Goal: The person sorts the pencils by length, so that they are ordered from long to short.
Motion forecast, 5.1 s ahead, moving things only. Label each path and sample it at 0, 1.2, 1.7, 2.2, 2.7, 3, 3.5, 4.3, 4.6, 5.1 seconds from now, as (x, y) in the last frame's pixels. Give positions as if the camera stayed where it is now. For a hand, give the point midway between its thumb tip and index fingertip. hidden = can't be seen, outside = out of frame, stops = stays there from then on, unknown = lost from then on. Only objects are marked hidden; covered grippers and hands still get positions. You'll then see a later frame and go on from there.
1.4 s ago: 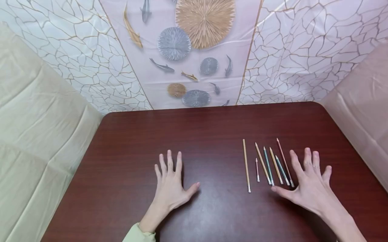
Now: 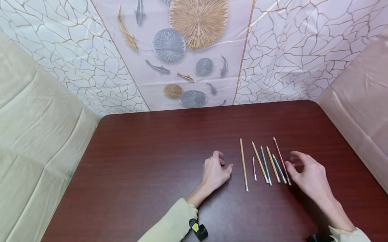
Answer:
long unsharpened yellow pencil: (244, 165) (244, 165) (244, 165) (244, 165) (244, 165) (244, 165) (244, 165) (243, 165) (238, 163) (228, 164)
long red pencil: (282, 161) (282, 161) (282, 161) (282, 161) (282, 161) (282, 161) (283, 161) (285, 161) (282, 159) (270, 158)
left hand: (230, 160) (245, 159) (247, 159) (248, 161) (249, 162) (249, 163) (248, 165) (246, 161) (242, 161) (232, 160)
right hand: (291, 158) (289, 157) (287, 157) (285, 157) (283, 157) (283, 157) (284, 159) (287, 159) (284, 157) (273, 157)

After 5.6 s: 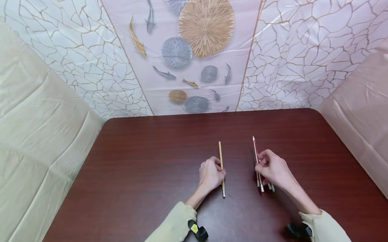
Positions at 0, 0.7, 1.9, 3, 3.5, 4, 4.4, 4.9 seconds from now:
long unsharpened yellow pencil: (222, 169) (210, 170) (188, 171) stops
long red pencil: (258, 164) (238, 166) (214, 168) (199, 170) (197, 171) stops
left hand: (226, 166) (214, 167) (192, 168) stops
right hand: (261, 162) (241, 163) (217, 164) (203, 169) (200, 170) stops

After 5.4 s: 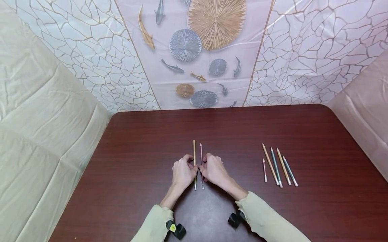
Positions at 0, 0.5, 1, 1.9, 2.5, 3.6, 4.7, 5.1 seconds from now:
right hand: (205, 163) (206, 164) (206, 164) (206, 164) (206, 163) (206, 164) (218, 165) (220, 165)

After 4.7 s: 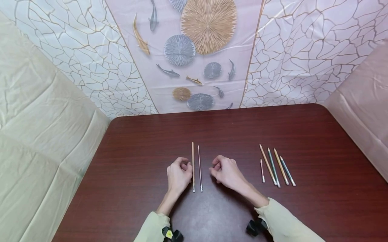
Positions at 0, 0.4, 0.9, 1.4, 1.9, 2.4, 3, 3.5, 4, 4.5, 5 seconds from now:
left hand: (193, 161) (198, 162) (208, 163) (215, 163) (219, 164) (227, 164) (235, 164) (237, 164) (242, 164) (245, 164) (249, 164)
right hand: (215, 167) (218, 166) (223, 165) (230, 165) (234, 165) (238, 165) (241, 165) (245, 166) (251, 166) (254, 166) (260, 166)

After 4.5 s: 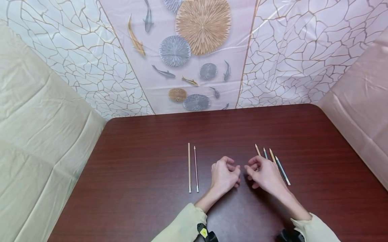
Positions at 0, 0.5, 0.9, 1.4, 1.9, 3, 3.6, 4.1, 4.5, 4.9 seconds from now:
left hand: (240, 164) (245, 164) (246, 164) (250, 165) (254, 165) (265, 163) (268, 163) stops
right hand: (250, 166) (255, 166) (262, 165) (274, 161) (281, 161) (282, 163) (284, 165) stops

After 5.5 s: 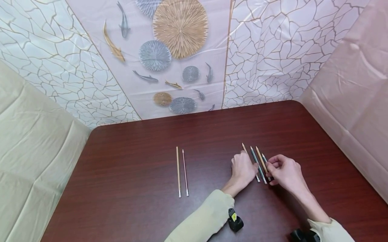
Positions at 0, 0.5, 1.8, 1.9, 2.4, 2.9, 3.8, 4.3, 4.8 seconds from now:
sharpened yellow pencil: (250, 162) (252, 163) (248, 162) (247, 162) (245, 162) (243, 163) (240, 163) (237, 163) (229, 163)
longer green pencil: (258, 165) (258, 165) (258, 165) (258, 165) (257, 165) (256, 165) (254, 165) (251, 164) (244, 164)
left hand: (255, 160) (257, 163) (252, 162) (251, 161) (248, 161) (247, 162) (244, 162) (241, 162) (232, 162)
right hand: (270, 163) (269, 163) (264, 162) (264, 162) (261, 162) (260, 165) (257, 164) (254, 164) (247, 164)

